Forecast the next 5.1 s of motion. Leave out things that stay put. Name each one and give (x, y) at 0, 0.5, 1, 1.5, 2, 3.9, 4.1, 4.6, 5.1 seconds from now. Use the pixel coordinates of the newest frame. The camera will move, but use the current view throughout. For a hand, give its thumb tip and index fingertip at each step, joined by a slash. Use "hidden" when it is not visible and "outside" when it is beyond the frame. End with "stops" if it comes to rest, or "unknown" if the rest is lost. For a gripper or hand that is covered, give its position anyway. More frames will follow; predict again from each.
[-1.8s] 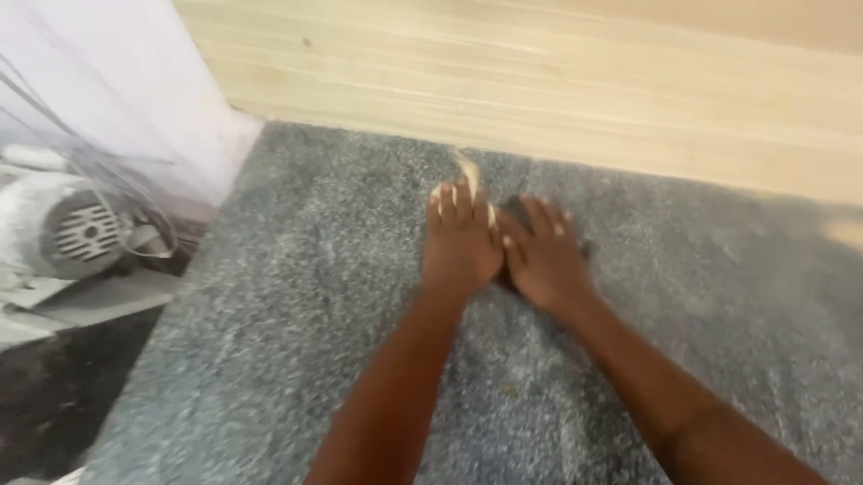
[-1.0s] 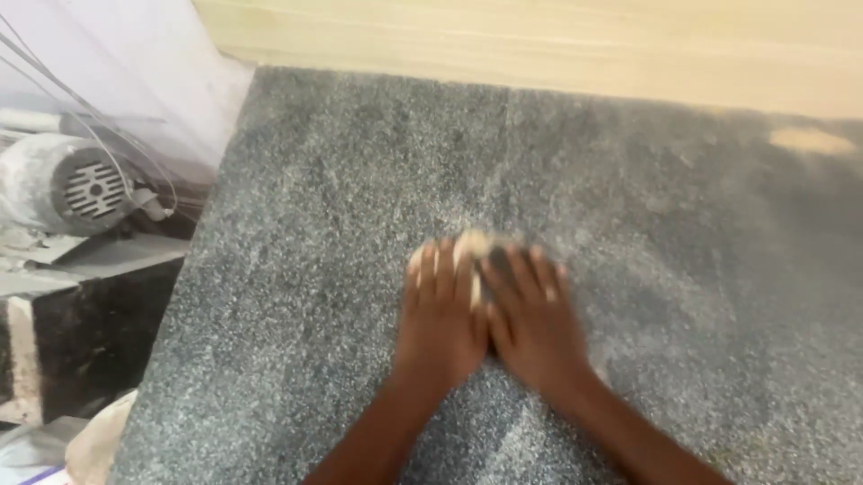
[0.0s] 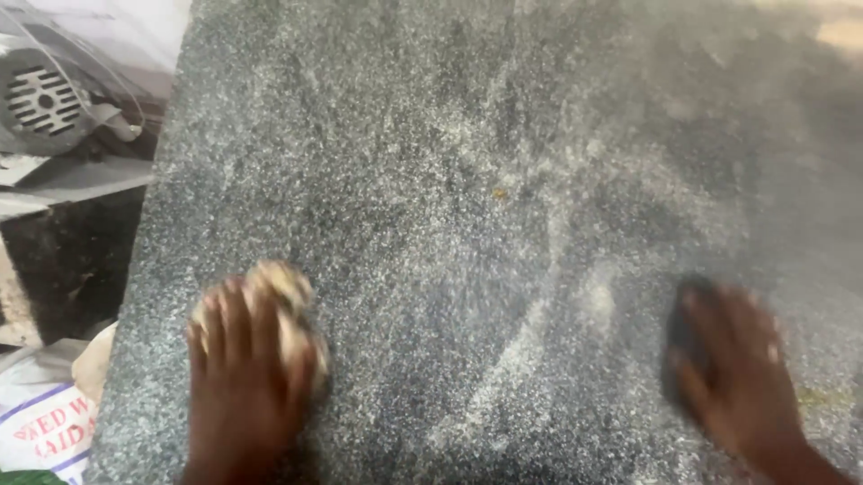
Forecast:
cream cloth wad: (266, 317) (448, 158) (463, 105) (294, 69) (496, 183) (230, 290) (244, 144) (320, 38) (326, 33)
black cloth pad: (701, 337) (543, 170) (515, 125) (672, 114) (579, 222) (467, 179) (480, 125) (510, 4) outside
left hand: (310, 344)/(268, 292) (470, 181)/(457, 128) (486, 139)/(465, 89) (344, 82)/(299, 42) (524, 210)/(499, 158) (241, 275)/(199, 253) (265, 147)/(213, 118) (340, 41)/(294, 14) (348, 35)/(307, 11)
right hand: (663, 355)/(679, 295) (537, 168)/(537, 119) (506, 156)/(501, 111) (654, 116)/(672, 79) (559, 243)/(568, 189) (485, 157)/(482, 113) (471, 153)/(462, 123) outside outside

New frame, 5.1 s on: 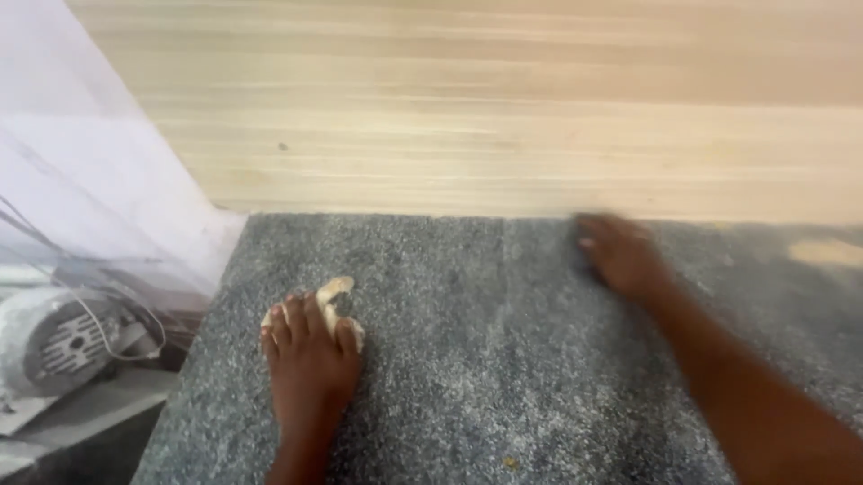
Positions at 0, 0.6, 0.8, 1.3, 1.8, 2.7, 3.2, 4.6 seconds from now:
cream cloth wad: (320, 315) (385, 342) (485, 441) (810, 444) outside outside (759, 375) (737, 284)
black cloth pad: (597, 242) outside outside outside outside outside outside outside
left hand: (340, 319)/(304, 294) (400, 360)/(388, 317) (520, 474)/(506, 409) outside/(837, 432) outside outside (771, 386)/(752, 365) (754, 287)/(728, 272)
right hand: (586, 238)/(578, 221) outside/(468, 444) outside outside outside outside outside outside

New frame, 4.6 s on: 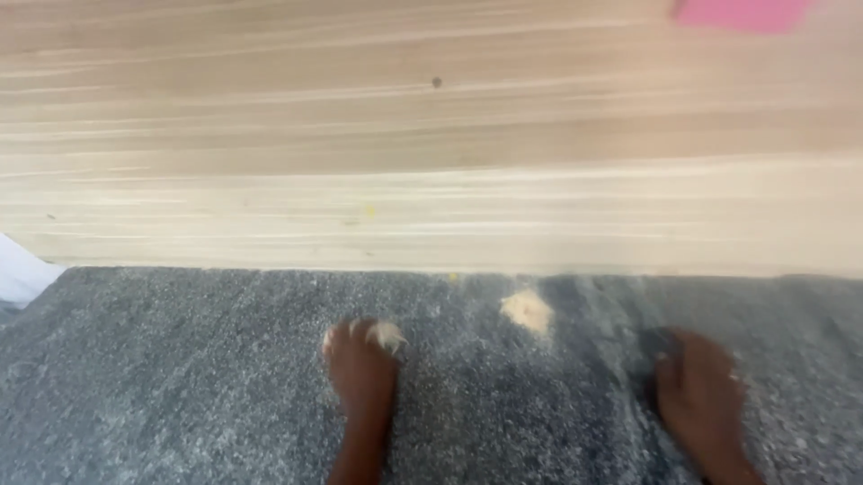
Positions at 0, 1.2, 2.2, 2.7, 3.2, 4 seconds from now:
cream cloth wad: (369, 338) (401, 286) (399, 320) (400, 314) (389, 300) (393, 326)
black cloth pad: (666, 361) (662, 356) (593, 315) (602, 319) outside outside
left hand: (379, 342)/(372, 326) (442, 290)/(405, 276) (411, 336)/(393, 312) (407, 331)/(392, 307) (408, 327)/(390, 303) (421, 348)/(396, 326)
right hand: (662, 359)/(671, 332) (659, 362)/(672, 336) (616, 320)/(622, 298) (617, 327)/(615, 315) unknown

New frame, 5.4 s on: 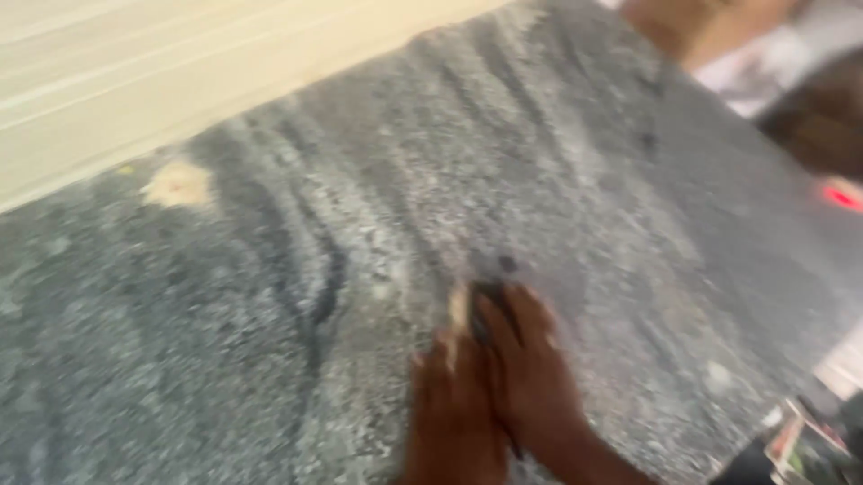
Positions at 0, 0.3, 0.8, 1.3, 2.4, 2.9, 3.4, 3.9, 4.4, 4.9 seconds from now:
cream cloth wad: (454, 330) (343, 212) (225, 340) outside outside outside outside outside outside outside
black cloth pad: (495, 310) (377, 195) (293, 337) outside outside outside outside outside outside outside
left hand: (500, 440)/(472, 386) (399, 269)/(378, 235) unknown
right hand: (484, 348)/(490, 301) (389, 217)/(380, 185) (399, 429)/(369, 401) (180, 450)/(149, 406) outside outside outside outside outside outside

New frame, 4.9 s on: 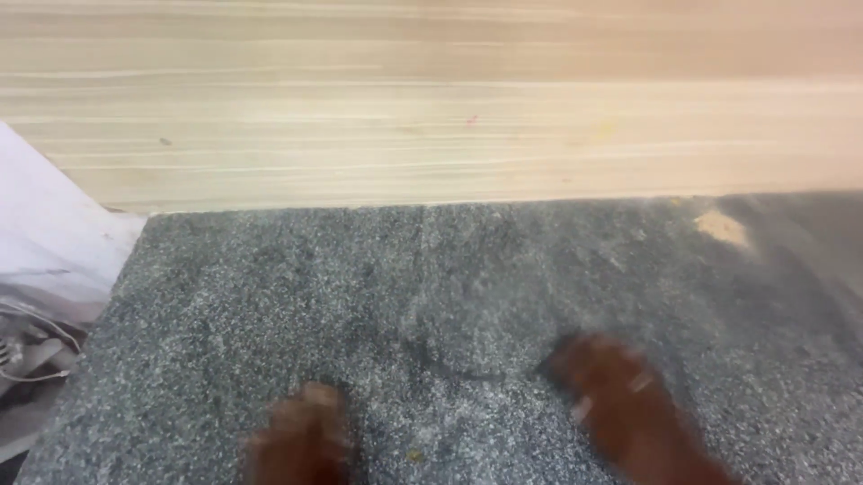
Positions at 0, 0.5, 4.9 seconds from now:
cream cloth wad: (311, 404) (406, 393) hidden
black cloth pad: (573, 364) (527, 374) (655, 375)
left hand: (363, 446)/(354, 415) (421, 400)/(416, 372) unknown
right hand: (567, 392)/(555, 344) (505, 424)/(501, 374) (626, 381)/(635, 335)

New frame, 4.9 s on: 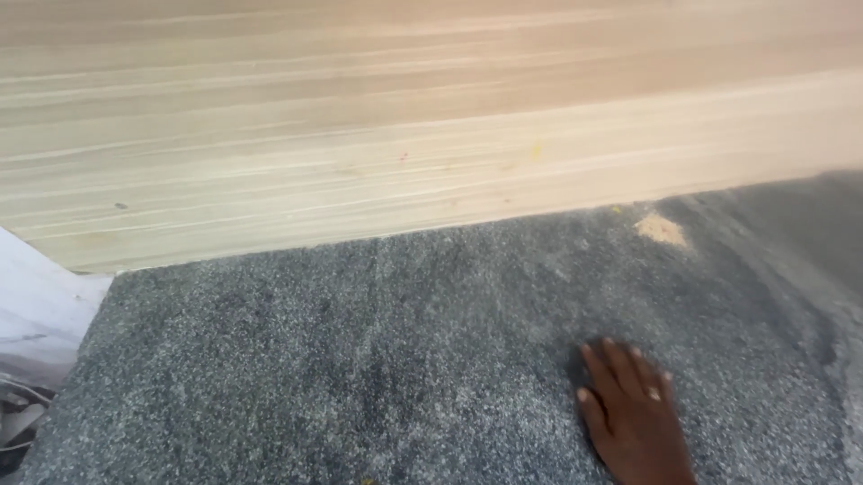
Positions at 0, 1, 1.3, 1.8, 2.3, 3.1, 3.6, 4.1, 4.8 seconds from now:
cream cloth wad: hidden hidden (296, 258) (513, 255) outside outside (257, 400) (178, 359) (183, 356)
black cloth pad: (605, 379) (618, 377) (607, 384) (612, 374) (611, 386) (601, 396) outside (261, 288) (490, 237)
right hand: (580, 388)/(585, 342) (595, 395)/(599, 354) (589, 402)/(593, 359) (594, 390)/(598, 341) (592, 401)/(597, 358) (579, 423)/(574, 370) outside/(410, 479) (254, 299)/(249, 279) (482, 238)/(477, 233)

